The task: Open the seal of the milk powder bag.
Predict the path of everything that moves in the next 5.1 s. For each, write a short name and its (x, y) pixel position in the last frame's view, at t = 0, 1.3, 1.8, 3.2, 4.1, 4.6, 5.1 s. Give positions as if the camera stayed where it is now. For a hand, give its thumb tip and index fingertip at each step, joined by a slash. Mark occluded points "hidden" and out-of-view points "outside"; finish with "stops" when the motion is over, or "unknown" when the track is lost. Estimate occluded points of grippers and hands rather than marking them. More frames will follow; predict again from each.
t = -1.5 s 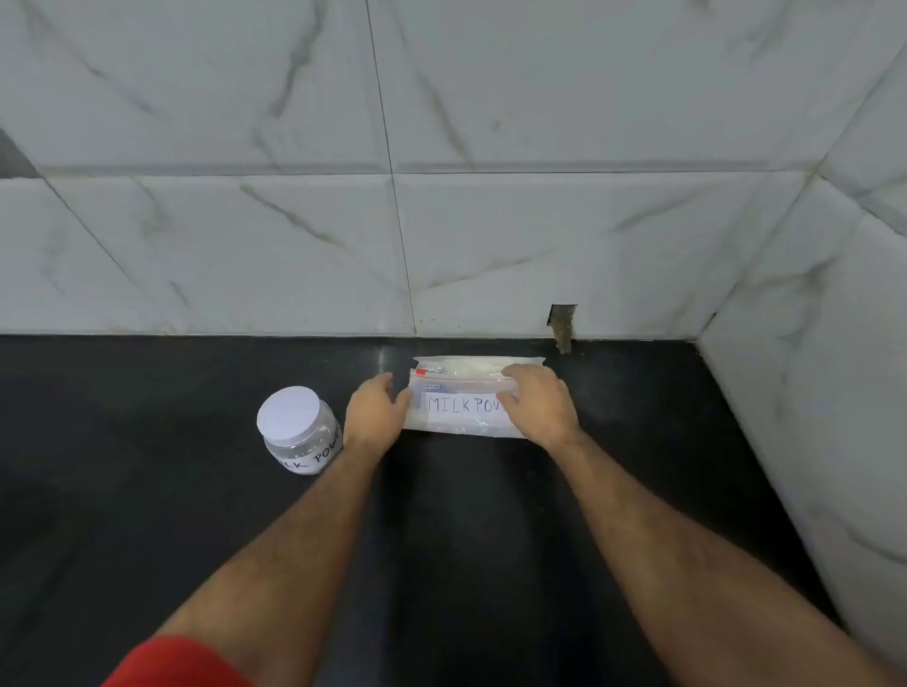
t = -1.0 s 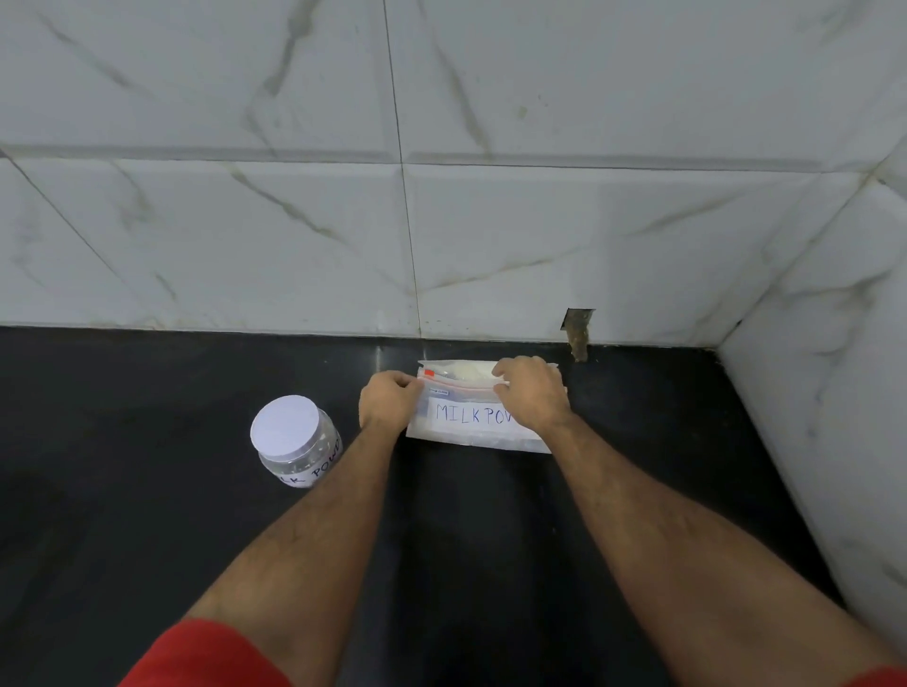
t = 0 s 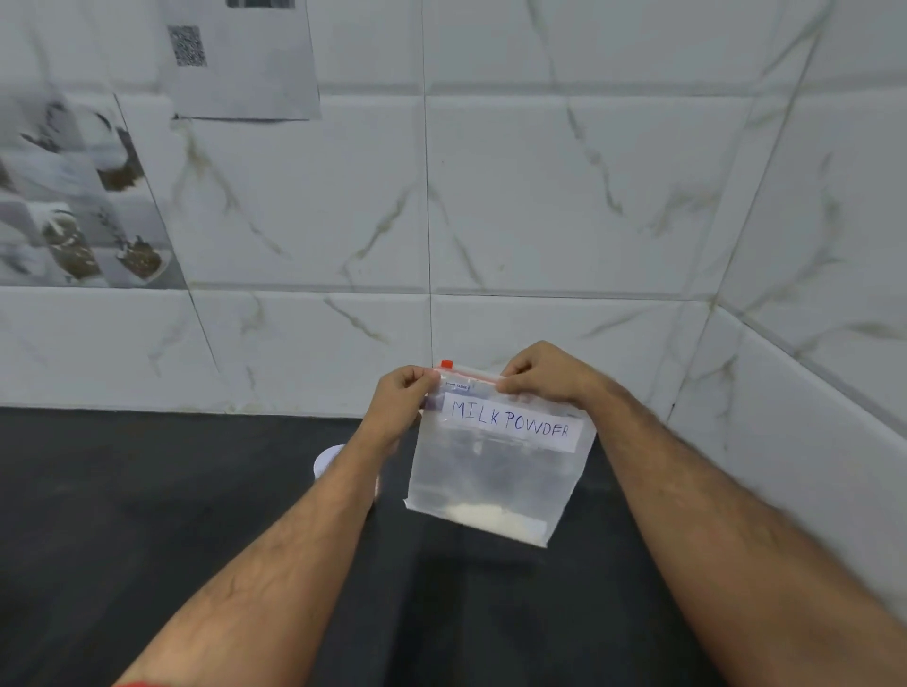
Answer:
clear zip bag labeled milk powder: (496, 458) (492, 505) (497, 499) (496, 496) (510, 474) (510, 484) (501, 438)
left hand: (435, 374)/(438, 387) (430, 415)/(431, 423) (426, 411)/(429, 419) (416, 411)/(419, 421) (467, 397)/(439, 435) (475, 422)/(472, 441) (461, 381)/(451, 399)
right hand: (500, 389)/(507, 395) (448, 413)/(443, 423) (484, 412)/(479, 423) (582, 433)/(582, 441) (519, 410)/(519, 420) (530, 415)/(530, 423) (558, 396)/(558, 404)

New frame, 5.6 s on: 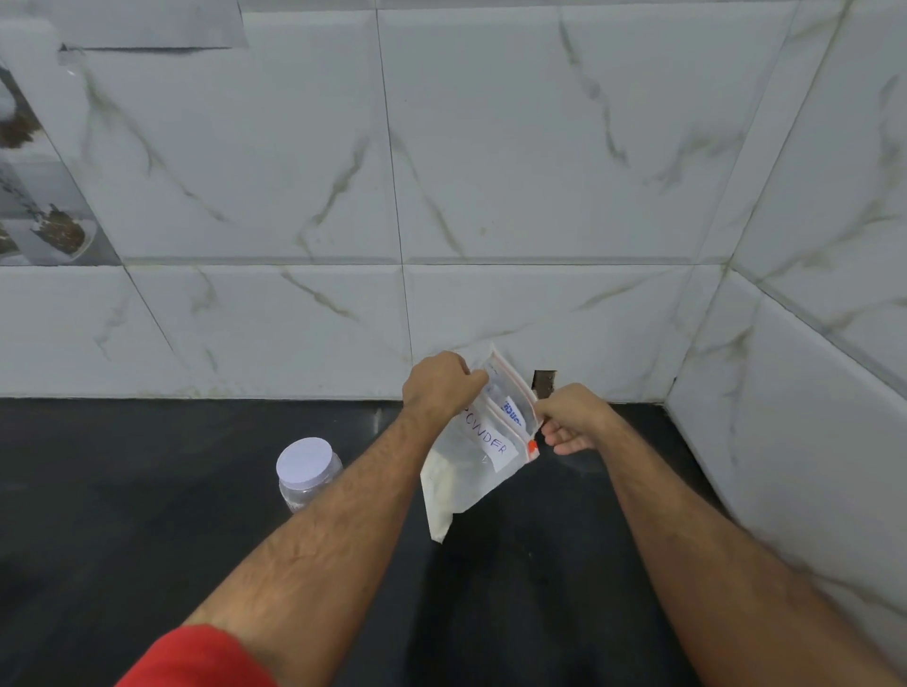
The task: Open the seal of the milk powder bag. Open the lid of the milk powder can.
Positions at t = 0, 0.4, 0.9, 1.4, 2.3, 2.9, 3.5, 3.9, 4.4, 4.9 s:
clear zip bag labeled milk powder: (478, 443) (497, 458) (471, 472) (487, 471) stops
small clear labeled jar: (308, 490) (308, 490) (308, 490) (308, 490) (307, 486) (274, 543) (272, 555) (269, 559) (292, 576) (300, 570)
round white jar lid: (305, 462) (305, 462) (305, 462) (305, 462) (302, 439) (298, 477) (297, 484) (289, 493) (297, 515) (301, 513)
left hand: (478, 372)/(466, 392) (447, 432)/(442, 440) (357, 442)/(360, 434) (248, 489)/(243, 463) (270, 461)/(284, 466) (282, 468)/(310, 456) (278, 484)/(301, 475) (270, 494)/(293, 471) (249, 538)/(269, 480) (252, 541)/(266, 479)
right hand: (535, 416)/(537, 421) (561, 437)/(560, 446) (466, 446)/(474, 431) (321, 514)/(349, 461) (285, 511)/(332, 457) (243, 562)/(287, 518) (233, 575)/(280, 529) (205, 596)/(289, 521) (249, 613)/(317, 530) (262, 604)/(328, 522)

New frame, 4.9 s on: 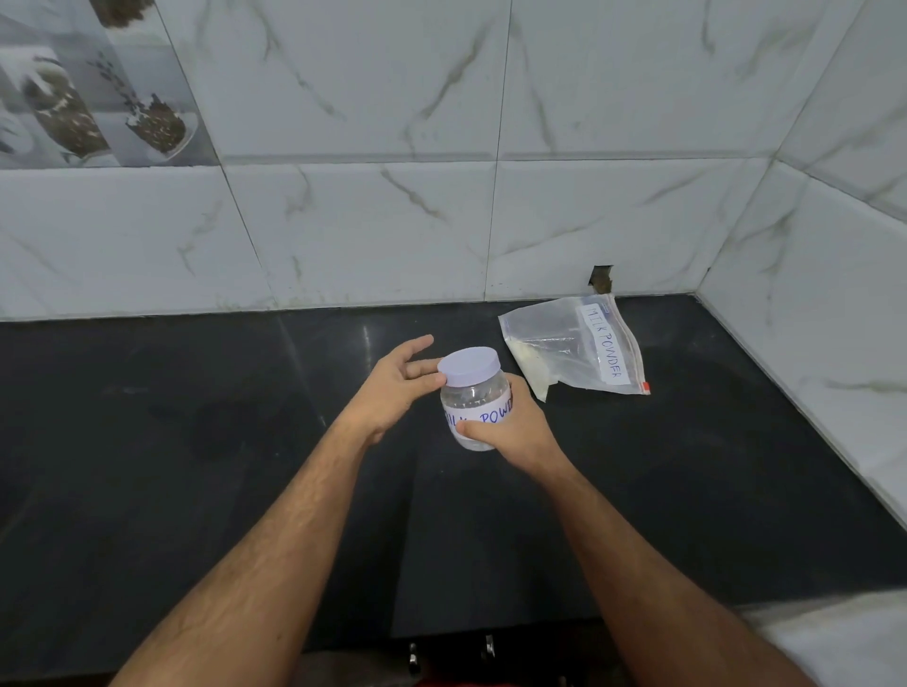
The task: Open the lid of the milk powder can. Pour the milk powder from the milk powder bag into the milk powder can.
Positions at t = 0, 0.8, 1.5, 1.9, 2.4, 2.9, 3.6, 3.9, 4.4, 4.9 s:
small clear labeled jar: (476, 408) (472, 413) (466, 417) (467, 423) (468, 408) (458, 417) (433, 414) (421, 410) (446, 402) (446, 402)
round white jar lid: (469, 365) (465, 369) (461, 369) (464, 380) (404, 392) (374, 430) (380, 430) (383, 428) stops
left hand: (446, 382)/(433, 342) (468, 384)/(444, 333) (484, 385)/(462, 333) (482, 408)/(470, 358) (404, 367)/(412, 379) (363, 438)/(361, 431) (376, 413)/(375, 399) (397, 421)/(402, 406) (399, 361)/(399, 346) (561, 337)/(556, 329)
right hand: (455, 431)/(486, 375) (453, 437)/(484, 383) (446, 440)/(477, 387) (448, 451)/(481, 390) (448, 448)/(478, 393) (447, 456)/(473, 404) (428, 456)/(454, 405) (417, 451)/(441, 400) (490, 410)/(500, 370) (631, 345)/(632, 337)

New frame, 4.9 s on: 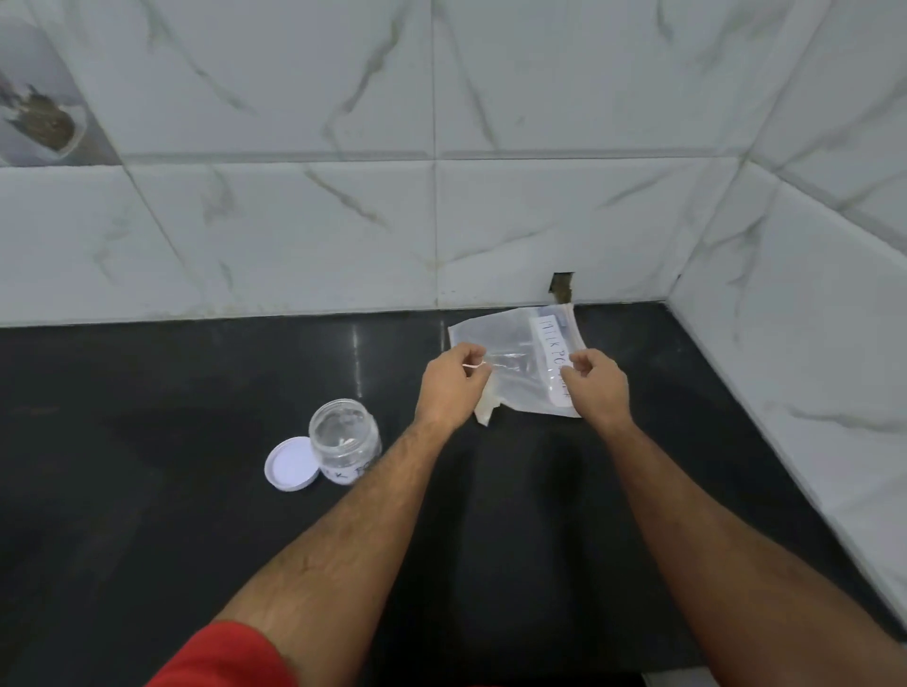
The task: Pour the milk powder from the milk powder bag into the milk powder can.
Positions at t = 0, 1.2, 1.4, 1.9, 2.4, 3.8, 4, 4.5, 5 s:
clear zip bag labeled milk powder: (522, 363) (520, 344) (499, 346) (477, 347) (455, 305) (454, 365) (457, 373) (453, 378) (443, 371)
left hand: (484, 364)/(482, 353) (540, 285)/(519, 297) (517, 285)/(493, 291) (449, 297)/(453, 302) (380, 270)/(385, 270) (383, 360)/(412, 320) (411, 355)/(424, 320) (442, 371)/(404, 349) (417, 347)/(397, 358)
right hand: (568, 370)/(572, 359) (546, 321)/(536, 312) (526, 324)/(513, 314) (506, 314)/(519, 280) (510, 249)/(484, 251) (518, 329)/(494, 326) (502, 326)/(472, 322) (487, 324)/(464, 319) (474, 302)/(462, 294)

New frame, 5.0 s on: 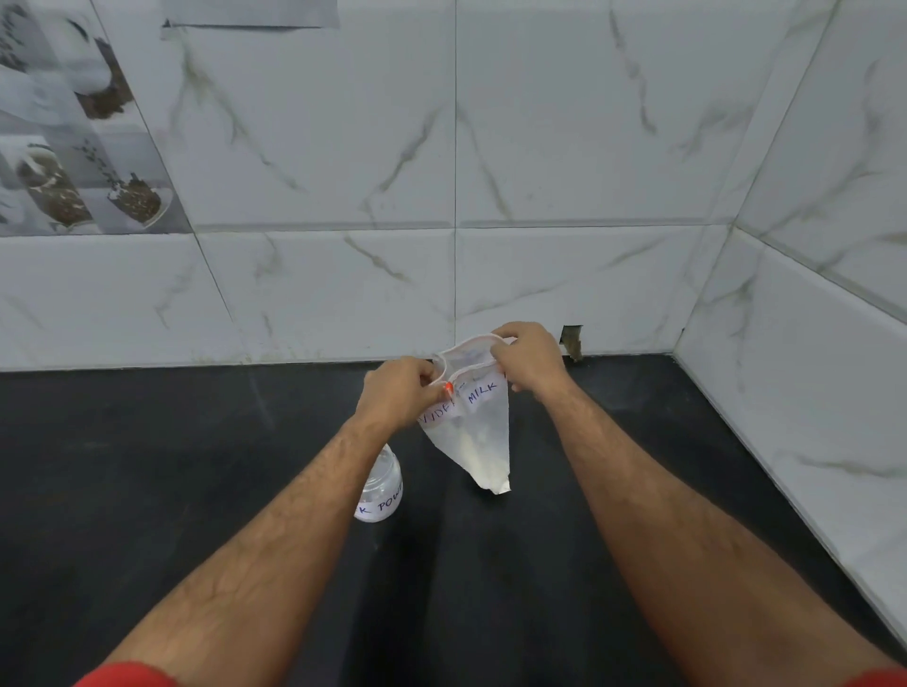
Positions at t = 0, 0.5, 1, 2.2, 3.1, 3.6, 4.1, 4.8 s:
clear zip bag labeled milk powder: (471, 411) (474, 391) (472, 361) (440, 337) (412, 330) (409, 394) (416, 409) (400, 405)
left hand: (449, 387)/(432, 396) (457, 351)/(445, 364) (429, 321)/(432, 310) (390, 275)/(364, 303) (347, 297)/(341, 326) (341, 423)/(323, 441) (356, 456)/(344, 461) (356, 467)/(359, 458)
right hand: (500, 348)/(489, 341) (547, 368)/(524, 388) (530, 348)/(496, 358) (489, 352)/(476, 355) (534, 377)/(462, 349) (535, 354)/(470, 374) (531, 336)/(471, 367) (497, 318)/(467, 350)

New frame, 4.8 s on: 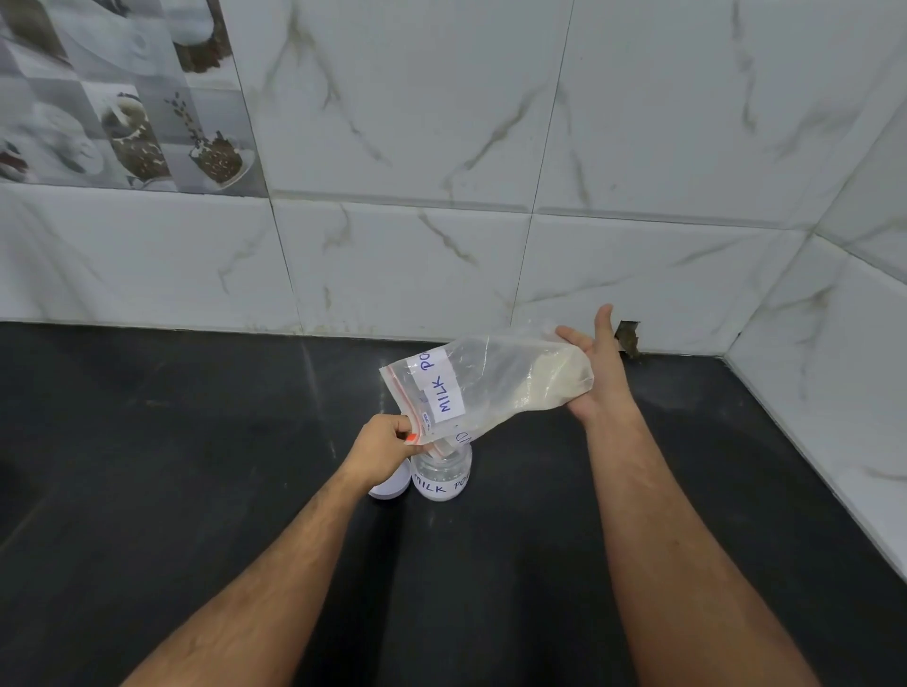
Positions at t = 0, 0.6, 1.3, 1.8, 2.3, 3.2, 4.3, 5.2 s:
clear zip bag labeled milk powder: (482, 385) (479, 384) (477, 384) (468, 384) (450, 380) (442, 375) stops
right hand: (596, 306)/(550, 336) (635, 316)/(556, 319) (566, 344)/(544, 340) (547, 337)/(540, 329) (513, 310)/(497, 306) (493, 296)/(482, 304) (481, 292)/(479, 319) (481, 297)/(481, 326)

